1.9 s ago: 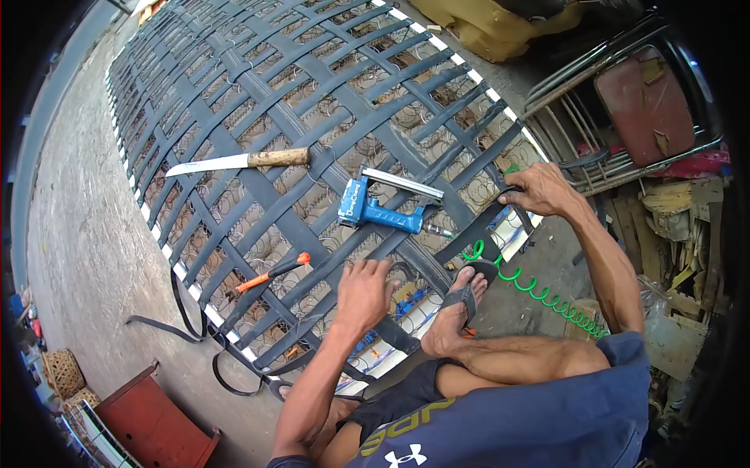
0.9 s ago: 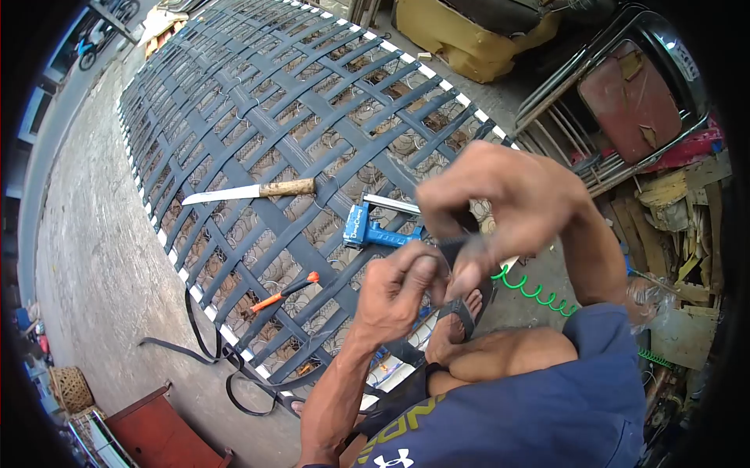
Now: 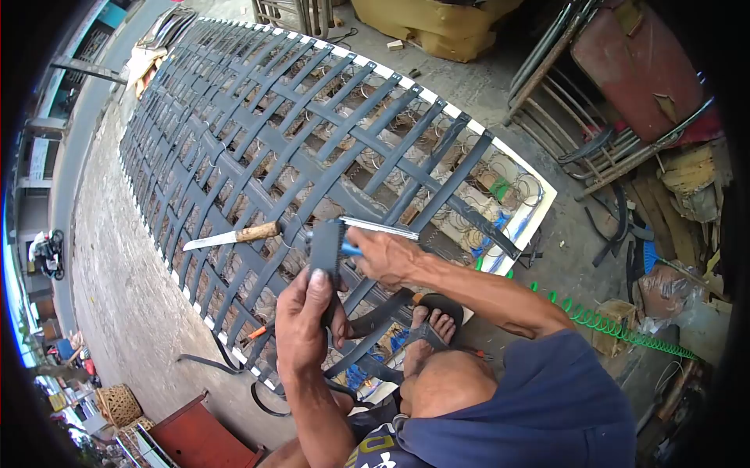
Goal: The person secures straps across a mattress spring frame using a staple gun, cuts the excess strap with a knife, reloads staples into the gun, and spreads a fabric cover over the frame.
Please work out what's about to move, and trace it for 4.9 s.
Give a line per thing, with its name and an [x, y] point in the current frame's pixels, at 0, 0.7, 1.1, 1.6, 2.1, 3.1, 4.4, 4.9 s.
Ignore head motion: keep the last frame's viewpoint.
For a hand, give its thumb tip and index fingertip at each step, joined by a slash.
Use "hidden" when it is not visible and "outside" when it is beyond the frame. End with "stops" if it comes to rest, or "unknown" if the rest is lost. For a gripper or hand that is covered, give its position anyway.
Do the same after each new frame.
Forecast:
blue pneumatic staple gun: [354, 242] [549, 293] [516, 295] [551, 290] [551, 290] [551, 290] [533, 304] [579, 255]
black rubber strap: [326, 252] [464, 227] [467, 225] [462, 229] [462, 219] [482, 193] [504, 174] [506, 170]
left hand: [316, 269]/[341, 287] [461, 231]/[459, 240] [461, 235]/[459, 245] [461, 234]/[458, 242] [467, 223]/[463, 236] [458, 237]/[445, 241] [491, 201]/[502, 174] [494, 199]/[501, 174]
right hand: [358, 257]/[359, 239] [543, 303]/[553, 304] [525, 297]/[531, 295] [469, 226]/[483, 224] [478, 208]/[483, 218] [500, 165]/[505, 173] [522, 312]/[525, 304] [561, 283]/[578, 270]

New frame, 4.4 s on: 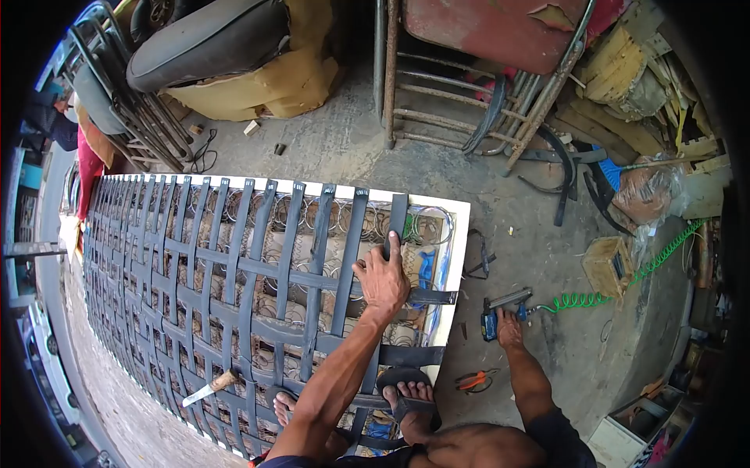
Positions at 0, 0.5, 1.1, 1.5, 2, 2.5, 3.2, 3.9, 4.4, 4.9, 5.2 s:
blue pneumatic staple gun: [504, 316] [520, 273] [526, 285] [554, 333] [559, 305] [518, 284] [451, 346] [455, 332] [491, 331] [516, 338] [512, 344]
black rubber strap: [396, 228] [395, 223] [395, 222] [384, 262] stops
small wooden staple box: [609, 266] [609, 266] [609, 266] [609, 266] [609, 266] [609, 266] [618, 264] [584, 269] [589, 278] stops
left hand: [397, 263]/[392, 232] [398, 261]/[391, 233] [398, 261]/[390, 234] [470, 317]/[461, 281] [499, 320]/[485, 309] [483, 348]/[466, 350] [417, 399]/[399, 398] [414, 389]/[394, 386] [445, 389]/[425, 392] [465, 390]/[445, 386] [461, 395]/[440, 394]
right hand: [501, 321]/[500, 311] [519, 293]/[533, 270] [521, 295]/[535, 282] [530, 330]/[533, 318] [536, 305]/[532, 310] [559, 252]/[566, 253] [598, 263]/[609, 254] [562, 289]/[561, 296] [582, 268]/[588, 268] [607, 277]/[610, 276] [611, 276]/[615, 269]

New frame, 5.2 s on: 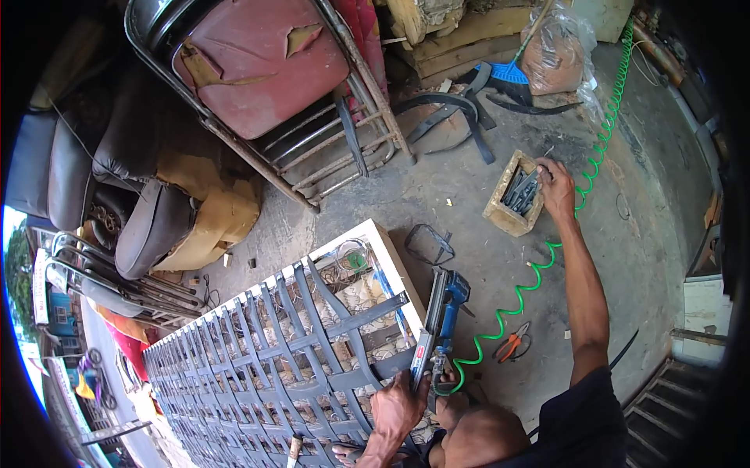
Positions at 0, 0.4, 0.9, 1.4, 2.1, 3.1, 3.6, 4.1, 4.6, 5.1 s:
blue pneumatic staple gun: [443, 312] [444, 314] [455, 322] [452, 324] [427, 312] [442, 307] [446, 303] [437, 297] [439, 317] [439, 320]
strip of metal staples: [540, 170] [477, 245] hidden hidden hidden hidden hidden hidden hidden hidden
strip of metal staples: hidden hidden hidden [521, 190] [448, 264] [448, 285] [453, 282] hidden hidden hidden
left hand: [426, 378]/[409, 383] [422, 379]/[405, 383] [432, 385]/[414, 387] [431, 387]/[414, 389] [415, 380]/[400, 378] [424, 375]/[408, 370] [422, 376]/[407, 375] [423, 373]/[407, 372] [415, 379]/[401, 372] [409, 382]/[396, 371]
right hand: [541, 171]/[540, 160] [499, 217]/[490, 214] [538, 166]/[541, 162] [532, 191]/[530, 195] [452, 245]/[455, 238] [455, 266]/[460, 261] [454, 261]/[459, 253] [459, 291]/[458, 299] [462, 310]/[447, 298] [454, 311]/[442, 296]

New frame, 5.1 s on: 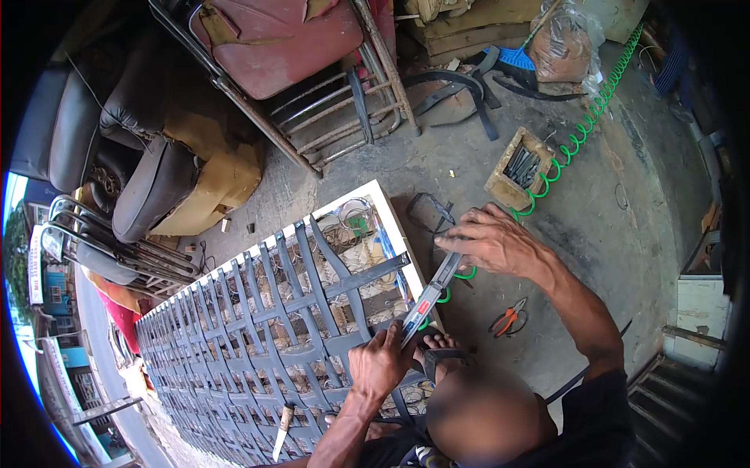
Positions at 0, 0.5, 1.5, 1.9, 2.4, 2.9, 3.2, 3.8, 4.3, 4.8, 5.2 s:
blue pneumatic staple gun: [445, 271] [473, 227] [319, 202] [317, 200] [308, 199] [312, 199] [310, 200] [321, 195] [314, 200] [387, 250] [397, 245]
black rubber strap: [336, 266] [336, 266] [328, 228] [330, 224] [330, 226] [335, 224] [336, 223] [341, 222] [340, 222] [333, 227] [362, 295]
left hand: [412, 338]/[399, 326] [431, 334]/[417, 315] [341, 251]/[326, 235] [341, 252]/[323, 234] [340, 252]/[322, 234] [342, 254]/[324, 236] [342, 252]/[322, 234] [344, 252]/[326, 235] [343, 252]/[324, 233] [334, 253]/[322, 238] [293, 451]/[294, 448]
right hand: [461, 262]/[449, 247] [504, 214]/[474, 219] [328, 211]/[339, 198] [324, 206]/[335, 192] [315, 205]/[325, 190] [320, 204]/[329, 190] [318, 206]/[329, 192] [326, 202]/[336, 187] [321, 208]/[332, 195] [393, 260]/[407, 248] [405, 257]/[415, 243]

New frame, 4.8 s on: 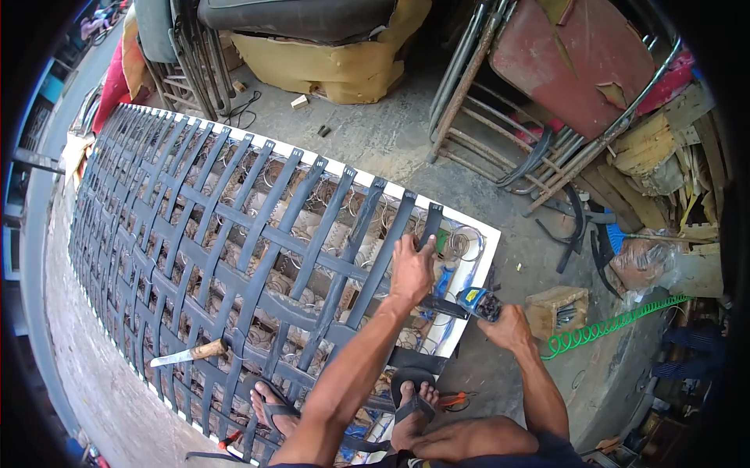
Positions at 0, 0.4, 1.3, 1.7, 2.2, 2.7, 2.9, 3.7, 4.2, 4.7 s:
blue pneumatic staple gun: [479, 304] [482, 300] [484, 277] [461, 295] [378, 408] [408, 367] [407, 357] [317, 439] outside outside
black rubber strap: [430, 227] [404, 308] [335, 449] [357, 436] [331, 459] [324, 463] [321, 464] [376, 438] [379, 440] [385, 419]
left hand: [429, 260]/[431, 236] [210, 407]/[211, 402] outside outside outside outside outside [297, 466]/[307, 464] [294, 463]/[305, 464] [300, 460]/[310, 457]
right hand: [481, 320]/[493, 318] [480, 319]/[492, 313] [479, 312]/[481, 297] [450, 347]/[456, 328] [360, 442]/[370, 429] [379, 408]/[395, 398] [379, 397]/[396, 388] outside/[295, 466] outside outside

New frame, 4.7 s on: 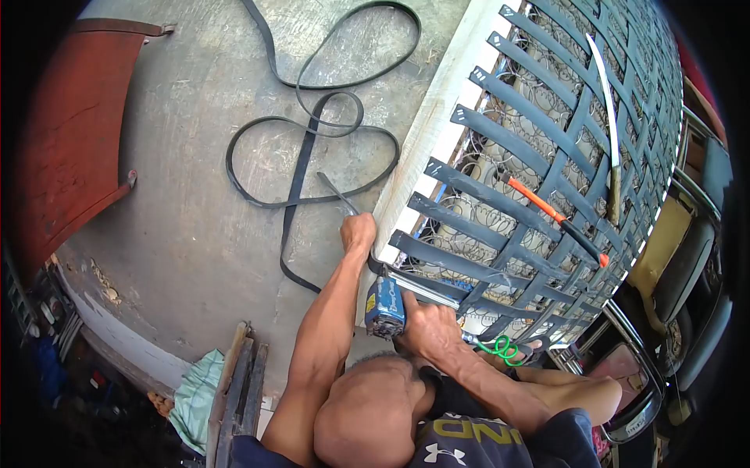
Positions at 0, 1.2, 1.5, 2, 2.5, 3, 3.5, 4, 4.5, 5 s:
blue pneumatic staple gun: [390, 303] [388, 321] [390, 308] [389, 309] [391, 308] [386, 304] [559, 283] [562, 293] stops
long knife with wooden handle: [612, 129] [612, 129] [612, 129] [612, 129] [612, 129] [612, 129] [612, 129] [606, 120] [515, 295] [396, 305]
black rubber strap: [375, 264] [386, 261] [382, 257] [374, 260] [370, 264] [366, 262] [378, 268] [367, 277] [371, 297] [345, 303]
left hand: [363, 218]/[361, 225] [363, 218]/[365, 223] [354, 212]/[361, 221] [334, 220]/[341, 236] [328, 226]/[336, 240] [331, 223]/[337, 237] [383, 266]/[362, 239] [333, 272]/[328, 259] [317, 290]/[331, 285] [330, 295]/[344, 297]
right hand: [403, 330]/[408, 293] [402, 340]/[397, 300] [399, 333]/[404, 297] [404, 330]/[409, 305] [409, 330]/[410, 303] [405, 323]/[411, 296] [543, 303]/[574, 282] [609, 182]/[622, 172] [511, 335]/[502, 328] [407, 334]/[408, 343]

